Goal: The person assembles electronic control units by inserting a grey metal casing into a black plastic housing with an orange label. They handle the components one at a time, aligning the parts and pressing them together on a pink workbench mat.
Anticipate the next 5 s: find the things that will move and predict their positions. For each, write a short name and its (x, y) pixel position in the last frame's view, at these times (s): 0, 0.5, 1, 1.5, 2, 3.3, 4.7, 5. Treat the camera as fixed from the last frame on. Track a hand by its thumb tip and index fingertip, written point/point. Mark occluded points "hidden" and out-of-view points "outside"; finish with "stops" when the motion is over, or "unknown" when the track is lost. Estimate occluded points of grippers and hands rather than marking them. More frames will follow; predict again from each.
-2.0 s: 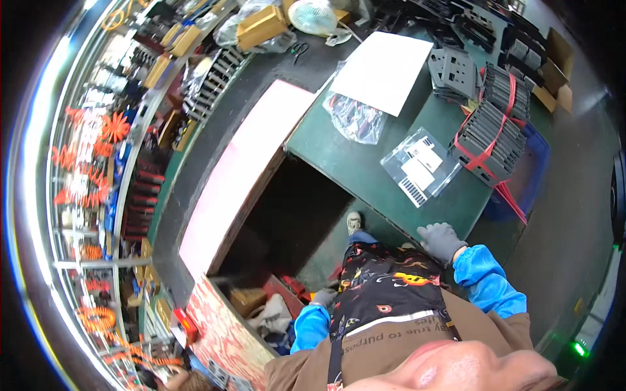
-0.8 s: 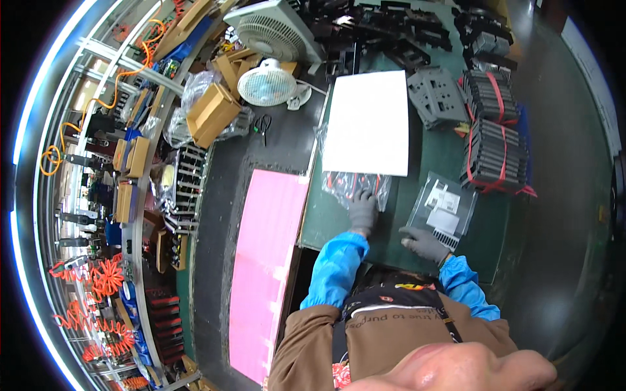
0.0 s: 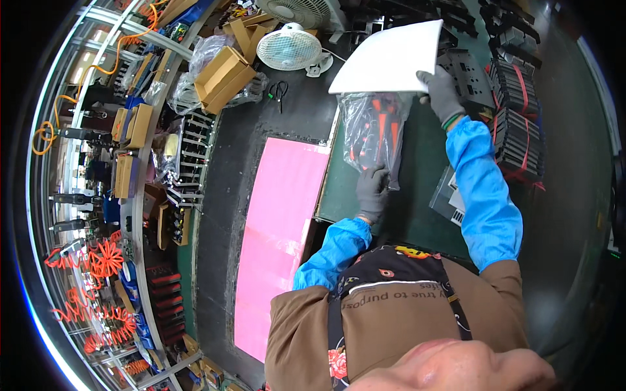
white sheet: (393, 61) (390, 86) stops
clear plastic bag: (375, 134) (371, 149) (369, 144) (387, 162) (386, 167) (397, 165) (386, 171) (386, 171)
stack of black and orange labels: (375, 132) (369, 148) (367, 146) (389, 160) (385, 169) (427, 218) (306, 180) (314, 180)
left hand: (387, 177)/(387, 171) (381, 199)/(389, 189) (376, 182)/(380, 167) (414, 209)/(422, 201) (366, 188)/(369, 188) (368, 189)/(361, 176) (284, 171)/(287, 163) (293, 175)/(292, 170)
right hand: (419, 71)/(419, 71) (424, 120)/(420, 120) (374, 188)/(376, 180) (402, 180)/(406, 166) (397, 177)/(402, 162) (432, 224)/(432, 204) (299, 188)/(302, 191) (313, 195)/(318, 196)

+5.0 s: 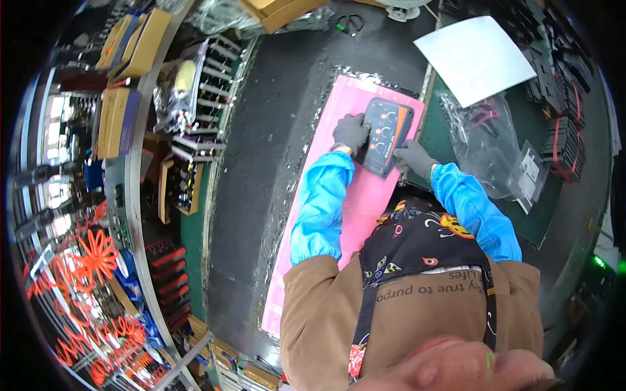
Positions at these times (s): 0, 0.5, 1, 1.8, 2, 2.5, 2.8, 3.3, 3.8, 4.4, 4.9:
clear plastic bag: (482, 142) (492, 140) (497, 150) (479, 129) stops
stack of grey metal panels: (545, 81) (545, 81) (545, 81) (536, 73) (532, 76) (524, 80) (523, 97) (538, 128) (465, 187) (321, 235) (318, 236)
grey metal panel with holes: hidden hidden hidden (537, 78) (534, 84) (526, 86) (524, 103) (540, 136) (466, 199) (320, 243) (313, 241)
left hand: (369, 127)/(362, 120) (427, 135)/(422, 113) (528, 154)/(526, 141) (529, 69)/(519, 72) (527, 71)/(517, 72) (527, 69)/(524, 75) (519, 82)/(517, 89) (531, 118)/(528, 124) (458, 172)/(455, 168) (313, 223)/(315, 218) (302, 225)/(298, 214)
right hand: (394, 154)/(396, 155) (489, 173)/(483, 168) (574, 172)/(571, 164) (534, 62)/(541, 60) (530, 61)/(536, 60) (527, 57)/(525, 68) (521, 73)/(518, 83) (547, 101)/(536, 105) (489, 164)/(473, 155) (342, 235)/(331, 233) (346, 211)/(346, 200)

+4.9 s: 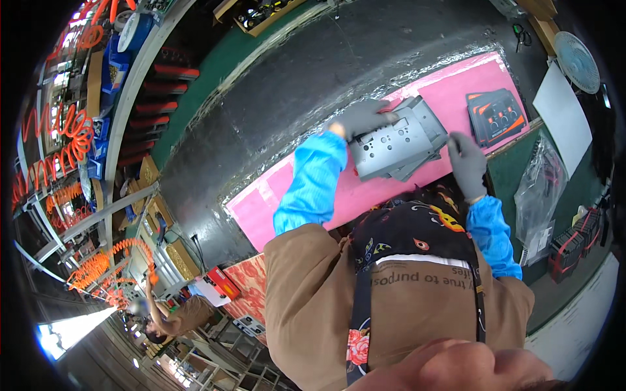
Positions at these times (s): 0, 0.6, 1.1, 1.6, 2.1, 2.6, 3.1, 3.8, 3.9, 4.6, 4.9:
black and orange label: hidden hidden hidden hidden (497, 117) (510, 115) (494, 136) (466, 156) (456, 149) (409, 166) (414, 165)
white backing paper: hidden hidden hidden hidden hidden hidden hidden (453, 142) (443, 138) (394, 152) (399, 153)
left hand: (397, 118)/(386, 108) (372, 171)/(356, 154) (367, 173)/(364, 156) (383, 168)/(365, 154) (380, 159)/(353, 142) (489, 157)/(484, 153) (494, 150)/(484, 148) (479, 172)/(475, 172) (470, 177)/(464, 176) (420, 185)/(421, 183) (426, 188)/(423, 183)
right hand: (450, 141)/(452, 133) (437, 123)/(436, 114) (437, 124)/(433, 115) (435, 133)/(435, 114) (501, 141)/(491, 119) (512, 138)/(509, 122) (504, 164)/(514, 143) (477, 185)/(487, 160) (468, 188)/(473, 162) (429, 192)/(428, 169) (430, 196)/(431, 172)

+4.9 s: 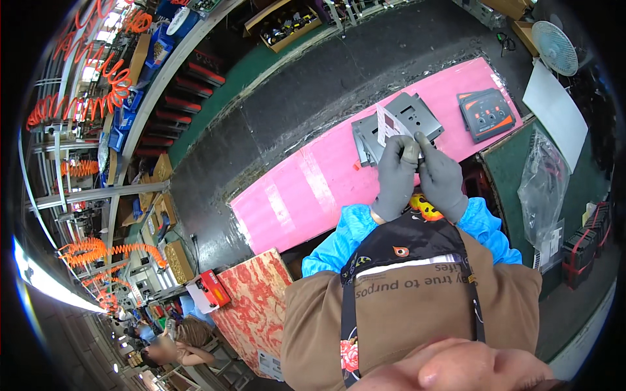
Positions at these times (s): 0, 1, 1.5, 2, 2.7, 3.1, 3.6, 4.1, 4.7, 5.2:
black and orange label: (402, 128) (390, 138) (415, 104) (407, 94) (389, 85) (402, 132) (401, 135) stops
white backing paper: (390, 126) (354, 146) (332, 154) (297, 184) stops
left hand: (414, 144)/(413, 147) (313, 157)/(324, 161) (309, 177)/(311, 180) (308, 143)/(294, 141) (370, 103)/(363, 112) (372, 150)/(372, 157) (373, 153)/(373, 162) (375, 158)/(376, 164) stops
right hand: (423, 164)/(418, 132) (431, 118)/(415, 121) (456, 95)/(450, 93) (446, 99)/(441, 87) (431, 78)/(424, 81) (438, 117)/(440, 122) (436, 121)/(439, 124) stops

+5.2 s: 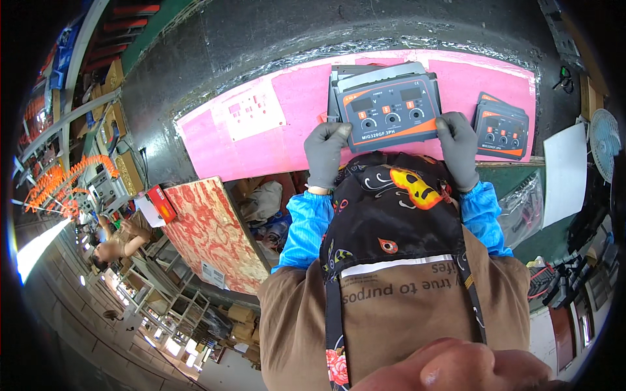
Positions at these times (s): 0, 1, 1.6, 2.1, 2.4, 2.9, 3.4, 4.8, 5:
left hand: (347, 127)/(347, 130) (348, 125)/(346, 128) (348, 125)/(347, 128) (347, 124)/(346, 128) (347, 124)/(346, 127) (347, 124)/(347, 127) (348, 124)/(347, 127) (352, 123)/(330, 122) (380, 115)/(367, 83)
right hand: (441, 122)/(441, 121) (441, 122)/(442, 121) (442, 123)/(443, 122) (442, 121)/(443, 122) (442, 121)/(443, 121) (442, 121)/(443, 121) (442, 121)/(443, 121) (440, 116)/(452, 115) (430, 107)/(436, 90)

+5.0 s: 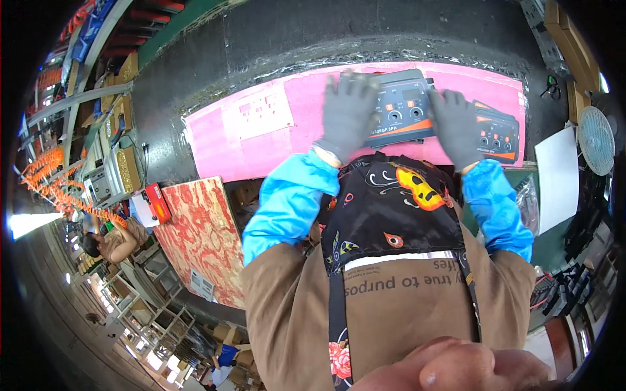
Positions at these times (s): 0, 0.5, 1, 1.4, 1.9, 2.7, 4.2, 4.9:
grey metal panel with holes: (394, 108) (394, 110) (393, 106) (392, 108) (399, 108) (375, 107) stops
black and orange label: hidden hidden hidden hidden (502, 143) (458, 110) (416, 84) (429, 91)
left hand: (383, 116)/(372, 86) (384, 148)/(379, 103) (375, 129)/(389, 105) (374, 95)/(386, 76) (395, 111)/(393, 74) (456, 126)/(449, 130) (436, 109)/(432, 109) (446, 135)/(439, 133)
right hand: (428, 110)/(433, 95) (429, 100)/(432, 95) (436, 93)/(431, 93) (429, 104)/(424, 83) (438, 107)/(456, 92) (463, 143)/(469, 129) (434, 130)/(442, 108) (446, 154)/(458, 129)

